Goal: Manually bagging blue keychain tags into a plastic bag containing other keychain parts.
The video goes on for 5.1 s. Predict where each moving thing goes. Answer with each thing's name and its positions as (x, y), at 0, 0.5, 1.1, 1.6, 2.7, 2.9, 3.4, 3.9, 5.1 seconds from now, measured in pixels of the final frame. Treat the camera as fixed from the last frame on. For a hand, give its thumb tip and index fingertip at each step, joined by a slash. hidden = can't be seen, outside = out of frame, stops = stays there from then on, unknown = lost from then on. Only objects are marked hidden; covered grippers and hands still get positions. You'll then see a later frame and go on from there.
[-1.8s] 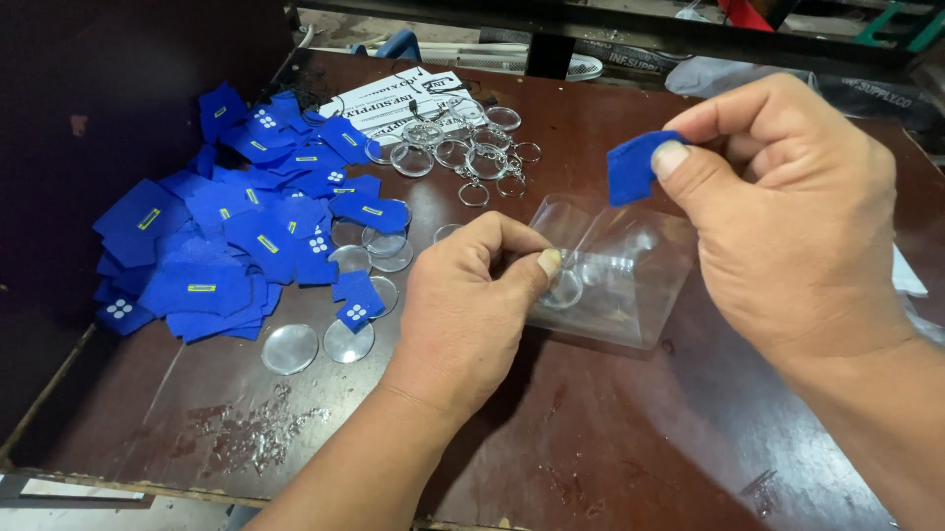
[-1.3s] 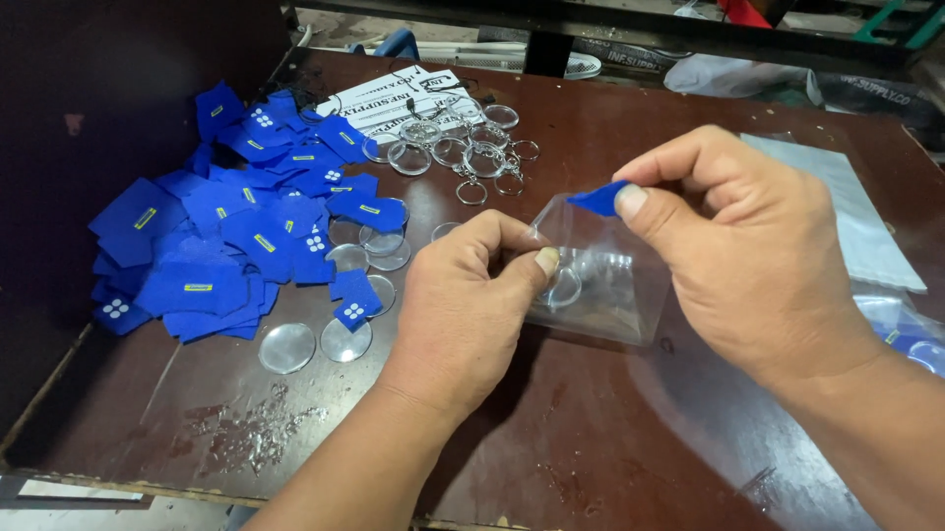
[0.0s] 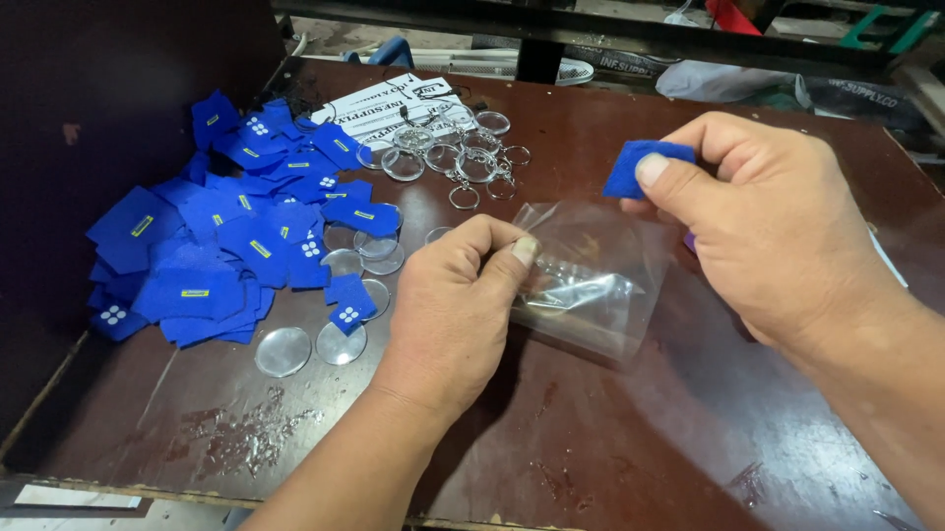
clear plastic bag with keychain parts: (591, 280) (590, 279) (581, 279) (595, 247) (594, 199) (610, 188) (588, 223) (559, 149) (561, 204)
blue tag with white dots: (641, 168) (620, 203) (606, 227) (607, 194) (592, 202) (592, 188) (582, 230) (543, 203) (567, 269)
left hand: (524, 248)/(535, 273) (525, 246)/(533, 274) (523, 249)/(530, 262) (536, 254)/(525, 224) (548, 281)/(497, 179) (562, 276)/(500, 176) (552, 219)/(555, 226) (538, 139)/(554, 149) (522, 170)/(558, 184)
right hand: (646, 165)/(631, 191) (616, 208)/(611, 241) (609, 212)/(584, 246) (636, 189)/(602, 110) (676, 106)/(668, 88) (682, 62)/(684, 54) (619, 151)/(609, 147) (780, 94)/(748, 53) unknown

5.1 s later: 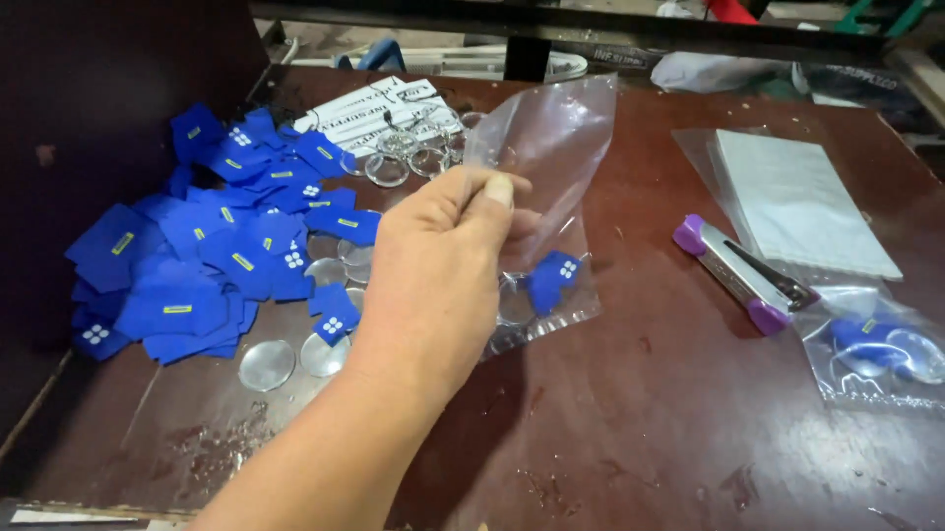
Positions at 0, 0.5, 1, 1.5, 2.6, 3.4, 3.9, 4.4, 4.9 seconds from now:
clear plastic bag with keychain parts: (543, 214) (534, 207) (503, 297) (612, 311) (531, 284) (534, 278) (531, 278) (521, 277) (550, 274)
blue tag with white dots: (552, 280) (552, 275) (520, 301) (613, 332) (567, 339) (564, 337) (564, 339) (564, 337) (577, 336)
blue tag with yellow label: (242, 261) (242, 261) (242, 261) (242, 261) (242, 261) (229, 270) (242, 265) (314, 255) (513, 280)
left hand: (502, 181)/(540, 194) (494, 178)/(533, 189) (473, 235)/(495, 258) (575, 264)/(586, 262) (412, 280)/(390, 218) (227, 273)/(206, 275) (223, 262)/(218, 264) (292, 249)/(286, 240) (491, 276)/(503, 274)

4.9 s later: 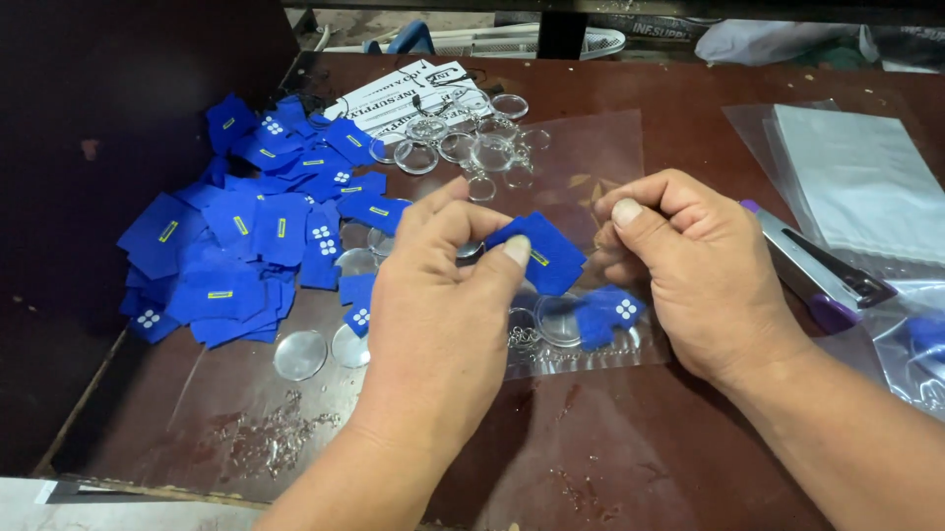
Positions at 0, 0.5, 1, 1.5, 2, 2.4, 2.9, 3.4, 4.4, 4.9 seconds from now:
clear plastic bag with keychain parts: (579, 251) (589, 247) (571, 271) (569, 276) (575, 276) (578, 279) (585, 292) (595, 302) stops
blue tag with white dots: (607, 316) (612, 310) (605, 313) (606, 316) (612, 335) (613, 333) (599, 358) stops
blue tag with yellow label: (537, 254) (541, 228) (555, 252) (605, 207) (607, 212) (604, 217) (623, 203) (656, 183) (659, 168) (665, 168)
left hand: (515, 251)/(527, 249) (521, 211)/(526, 225) (537, 239)/(545, 247) (537, 243)/(536, 252) (524, 235)/(463, 171) (530, 239)/(532, 232) (520, 235)/(534, 248) (527, 251)/(545, 265) (527, 260)/(545, 258) (524, 254)/(544, 252)
right hand: (615, 208)/(599, 219) (626, 199)/(609, 212) (602, 226)/(605, 192) (625, 215)/(627, 219) (623, 211)/(630, 222) (621, 207)/(629, 220) (643, 200)/(648, 210) (667, 190)/(667, 175) (662, 191)/(674, 172) (687, 181)/(686, 171)

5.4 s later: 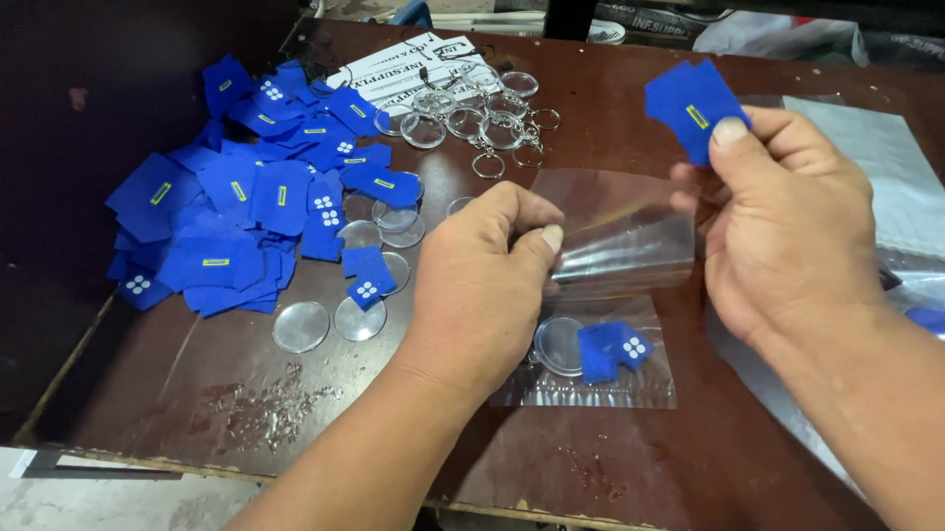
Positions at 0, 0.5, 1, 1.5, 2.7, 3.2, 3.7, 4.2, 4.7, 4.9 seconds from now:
blue tag with yellow label: (695, 112) (625, 150) (631, 167) (647, 161) (678, 114) (594, 166) (611, 148) (595, 168) (601, 169) (604, 166)
right hand: (715, 127)/(714, 122) (651, 161)/(638, 146) (651, 181)/(642, 163) (680, 163)/(677, 157) (689, 149)/(695, 138) (632, 165)/(627, 167) (651, 134)/(647, 134) (630, 156)/(617, 161) (625, 170)/(618, 167) (630, 172)/(626, 167)

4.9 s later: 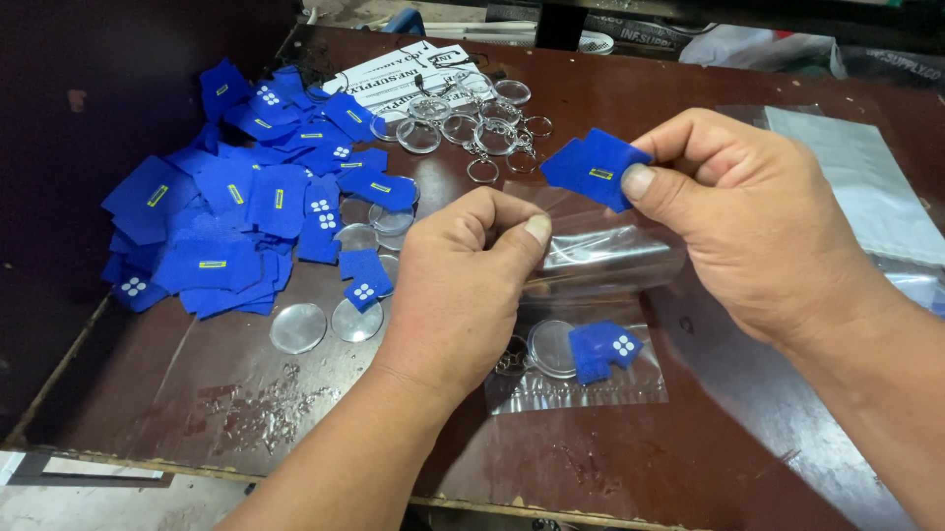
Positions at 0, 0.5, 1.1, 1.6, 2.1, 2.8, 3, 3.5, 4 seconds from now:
blue tag with yellow label: (596, 171) (600, 144) (594, 159) (583, 168) (585, 142) (574, 174) (572, 181) (585, 139) (578, 168)
right hand: (622, 177)/(618, 172) (639, 152)/(630, 152) (631, 165)/(625, 173) (621, 177)/(608, 184) (624, 166)/(612, 167) (614, 169)/(599, 195) (612, 170)/(596, 197) (632, 141)/(623, 165) (624, 164)/(612, 196)

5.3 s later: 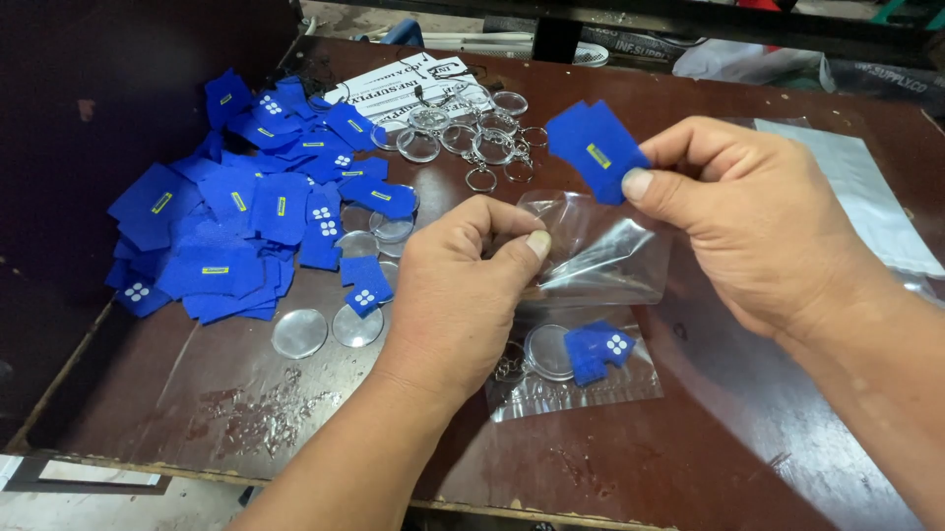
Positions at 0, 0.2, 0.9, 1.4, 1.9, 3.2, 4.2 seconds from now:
clear plastic bag with keychain parts: (591, 304) (589, 304) (589, 305) (588, 307) (586, 309) (582, 306) (602, 258)
blue tag with white dots: (598, 351) (598, 352) (598, 349) (598, 350) (597, 351) (596, 351) (610, 327)
blue tag with yellow label: (596, 152) (593, 164) (589, 155) (586, 180) (586, 187) (553, 198) (591, 149)
left hand: (539, 241)/(546, 247) (538, 240)/(545, 247) (541, 243)/(547, 247) (538, 238)/(544, 246) (538, 243)/(545, 245) (540, 237)/(543, 241) (590, 156)/(589, 112)
right hand: (622, 188)/(620, 173) (619, 192)/(620, 178) (620, 185)/(606, 174) (615, 204)/(607, 200) (612, 213)/(606, 207) (611, 194)/(593, 175) (654, 138)/(633, 127)

